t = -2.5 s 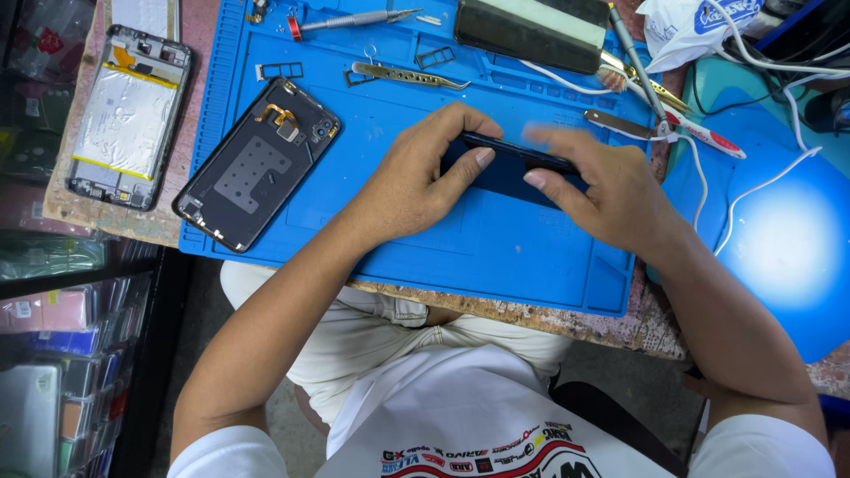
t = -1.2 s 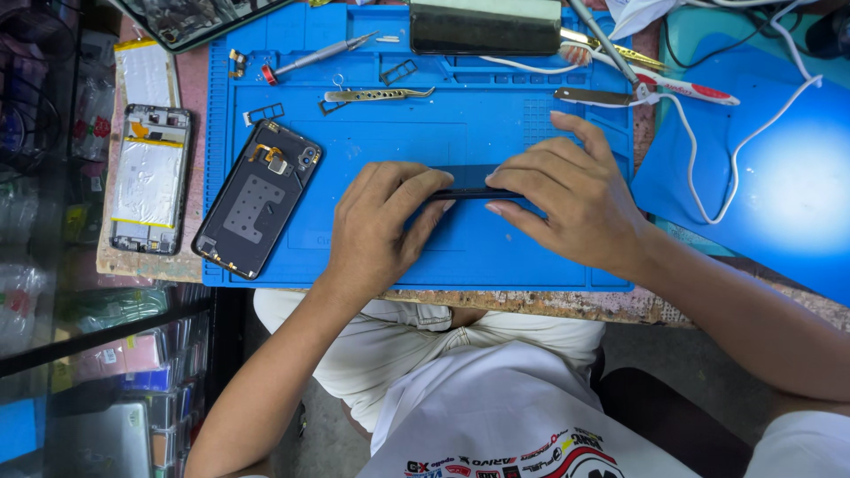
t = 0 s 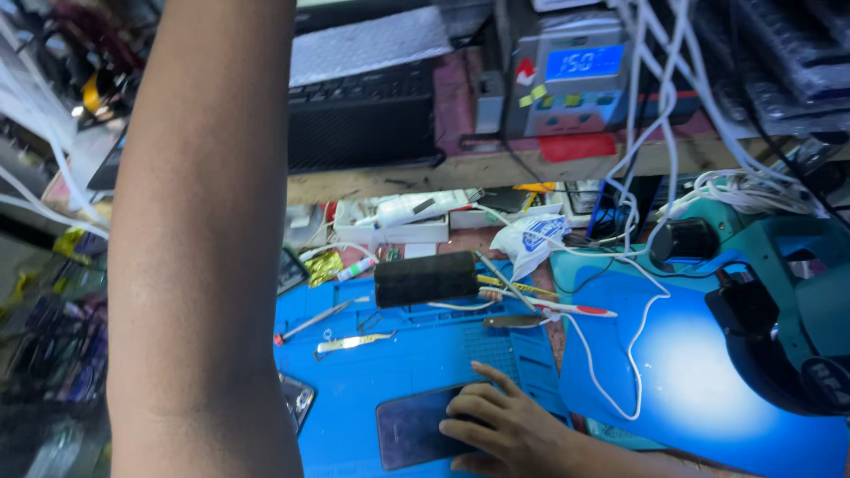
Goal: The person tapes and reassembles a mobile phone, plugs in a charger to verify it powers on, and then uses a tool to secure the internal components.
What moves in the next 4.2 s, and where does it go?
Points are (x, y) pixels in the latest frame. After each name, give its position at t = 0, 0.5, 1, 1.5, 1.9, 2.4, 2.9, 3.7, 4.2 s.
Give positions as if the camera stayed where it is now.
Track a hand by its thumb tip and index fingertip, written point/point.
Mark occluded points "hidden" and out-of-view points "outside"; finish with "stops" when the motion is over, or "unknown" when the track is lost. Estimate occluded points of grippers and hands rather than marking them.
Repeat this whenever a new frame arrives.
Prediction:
dark blue Vivo smartphone: (432, 425) (439, 427) (428, 469) outside stops
left hand: (342, 147)/(337, 119) (342, 162)/(342, 141) outside outside outside outside outside outside outside
right hand: (460, 466)/(447, 429) (460, 464)/(450, 424) outside/(441, 447) outside outside outside outside outside outside

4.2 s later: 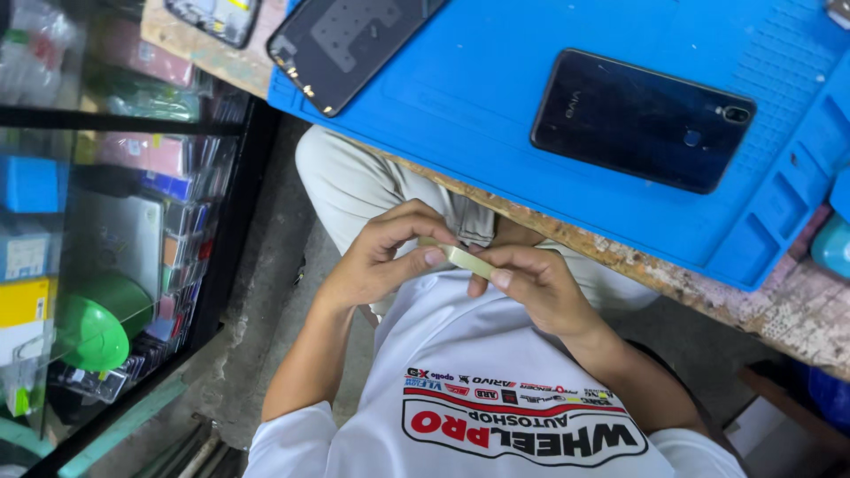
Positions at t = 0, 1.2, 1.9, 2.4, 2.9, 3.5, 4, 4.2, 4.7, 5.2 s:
dark blue Vivo smartphone: (644, 121) (644, 121) (644, 121) (644, 121) (644, 121) (644, 121) (644, 121) (644, 121) (644, 121) (711, 97)
roll of clear tape: (460, 258) (491, 270) (507, 275) (659, 276) (733, 205) (787, 136) (739, 170) (723, 167) (767, 115) (647, 88)
left hand: (444, 259)/(454, 244) (424, 299)/(440, 274) (496, 284)/(509, 258) (598, 270)/(621, 245) (717, 218)/(752, 184) (761, 160)/(817, 114) (710, 197)/(763, 144) (687, 191)/(742, 143) (698, 134)/(728, 94) (592, 118)/(611, 76)
right hand: (495, 278)/(471, 266) (489, 266)/(473, 261) (530, 287)/(513, 280) (724, 311)/(684, 313) (738, 230)/(711, 222) (793, 174)/(768, 156) (770, 210)/(739, 199) (750, 205)/(724, 194) (802, 212)/(838, 105) (705, 160)/(757, 47)

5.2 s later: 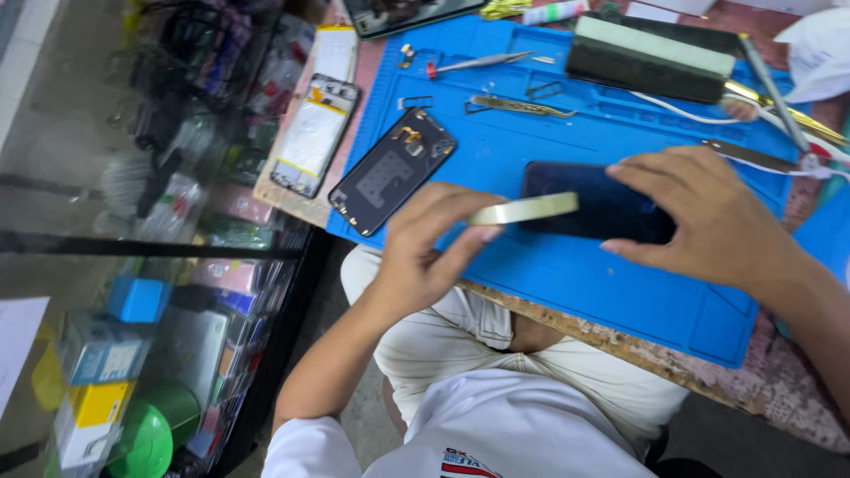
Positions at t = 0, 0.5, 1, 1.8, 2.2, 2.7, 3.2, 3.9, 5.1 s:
dark blue Vivo smartphone: (604, 203) (594, 183) stops
roll of clear tape: (525, 210) (564, 238) (584, 229) (593, 261) (539, 227) (525, 268) (514, 299) (528, 242) hidden
left hand: (494, 232)/(498, 205) (533, 257)/(550, 222) (539, 262)/(554, 229) (541, 300)/(560, 269) (556, 295)/(557, 262) (540, 333)/(543, 303) (538, 356)/(547, 323) (552, 266)/(574, 239) (551, 215)/(545, 208)
right hand: (610, 249)/(613, 171) (627, 254)/(591, 222) (647, 238)/(623, 216) (658, 249)/(635, 250) (621, 236)/(653, 183) (592, 303)/(596, 293) (561, 332)/(565, 322) (680, 252)/(673, 264) (639, 221)/(656, 231)

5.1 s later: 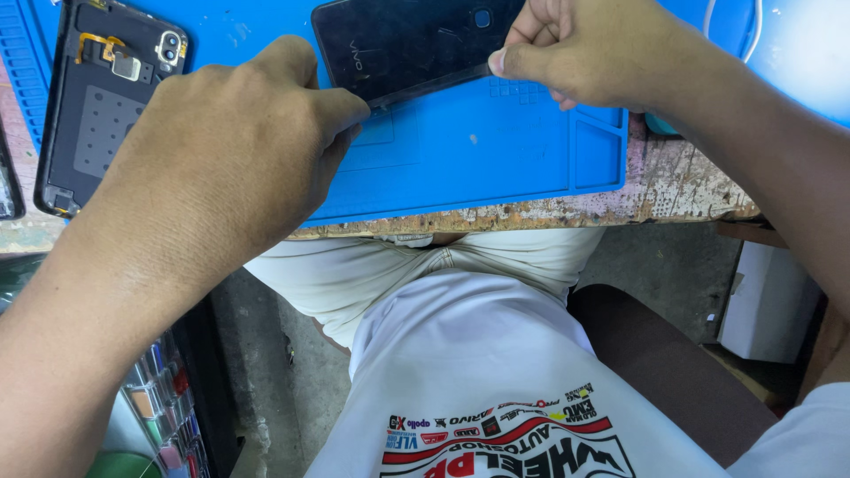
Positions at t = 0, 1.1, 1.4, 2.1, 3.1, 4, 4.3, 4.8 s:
flat metal blade knife: outside outside outside outside outside outside (424, 129) (387, 157)
left hand: (346, 129)/(339, 118) (323, 141)/(354, 104) (323, 146)/(346, 107) (324, 147)/(346, 110) (344, 143)/(334, 137) (314, 132)/(332, 120) (317, 132)/(316, 110) (384, 158)/(355, 96)
right hand: (492, 66)/(520, 70) (491, 71)/(515, 66) (492, 74)/(516, 72) (495, 77)/(516, 68) (454, 118)/(377, 88) outside (445, 140)/(436, 114) (380, 137)/(392, 110)

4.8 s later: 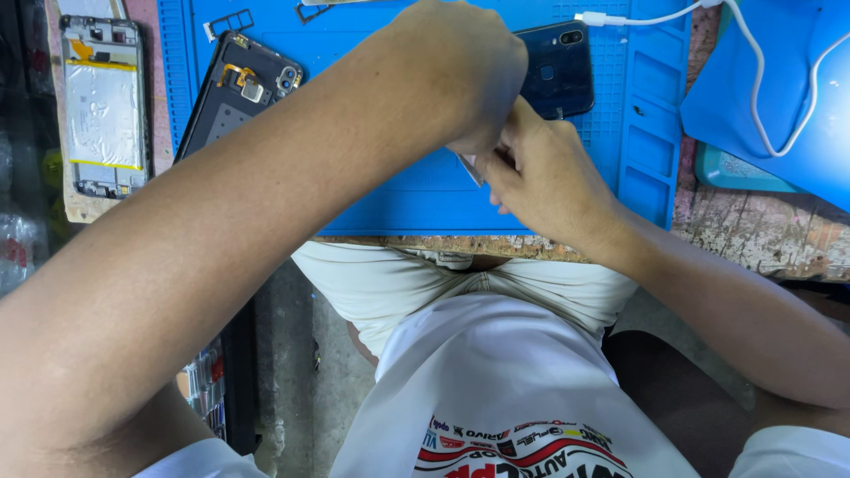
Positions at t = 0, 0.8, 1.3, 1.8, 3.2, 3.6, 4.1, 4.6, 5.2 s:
dark blue Vivo smartphone: (538, 73) (538, 73) (538, 73) (538, 73) (529, 81) (542, 32) (562, 53) (526, 94) (529, 108)
flat metal blade knife: (475, 165) outside hidden hidden outside stops
black SIM card tray: outside outside outside outside hidden (445, 101) (510, 48) (505, 46) (536, 91)
left hand: (470, 167)/(454, 113) (394, 43)/(354, 49) unknown
right hand: (472, 148)/(484, 128) outside outside (675, 2)/outside (626, 123)/(607, 61) (638, 53)/(642, 21) (624, 72)/(633, 30) (608, 113)/(608, 80) (599, 128)/(604, 96)

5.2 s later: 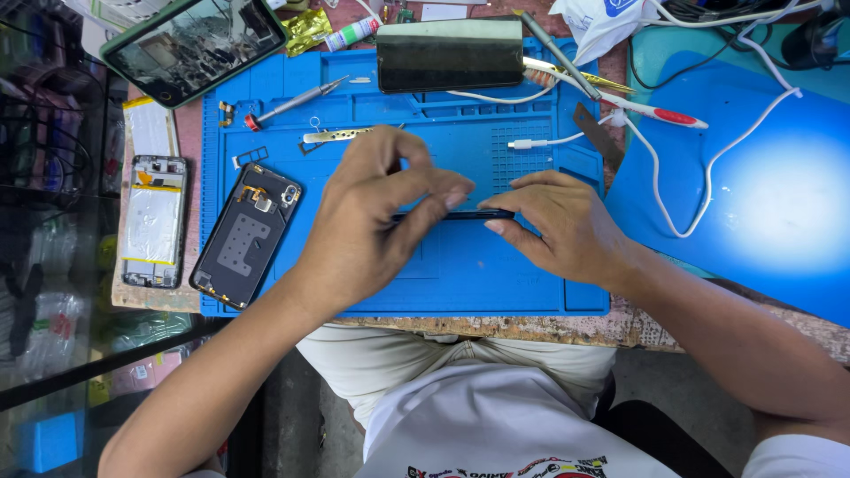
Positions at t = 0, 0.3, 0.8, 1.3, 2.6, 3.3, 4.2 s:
dark blue Vivo smartphone: (445, 215) (428, 216) (422, 217) (428, 196) (423, 200) (407, 212) (386, 211)
left hand: (446, 207)/(459, 186) (487, 218)/(501, 201) (474, 227)/(497, 206) (497, 213)/(515, 172) (470, 223)/(482, 200) (399, 227)/(397, 201) (396, 228)/(398, 207)
right hand: (489, 231)/(490, 210) (489, 229)/(503, 219) (485, 225)/(502, 217) (524, 206)/(529, 188) (496, 221)/(494, 197) (453, 240)/(445, 188) (433, 230)/(426, 210)

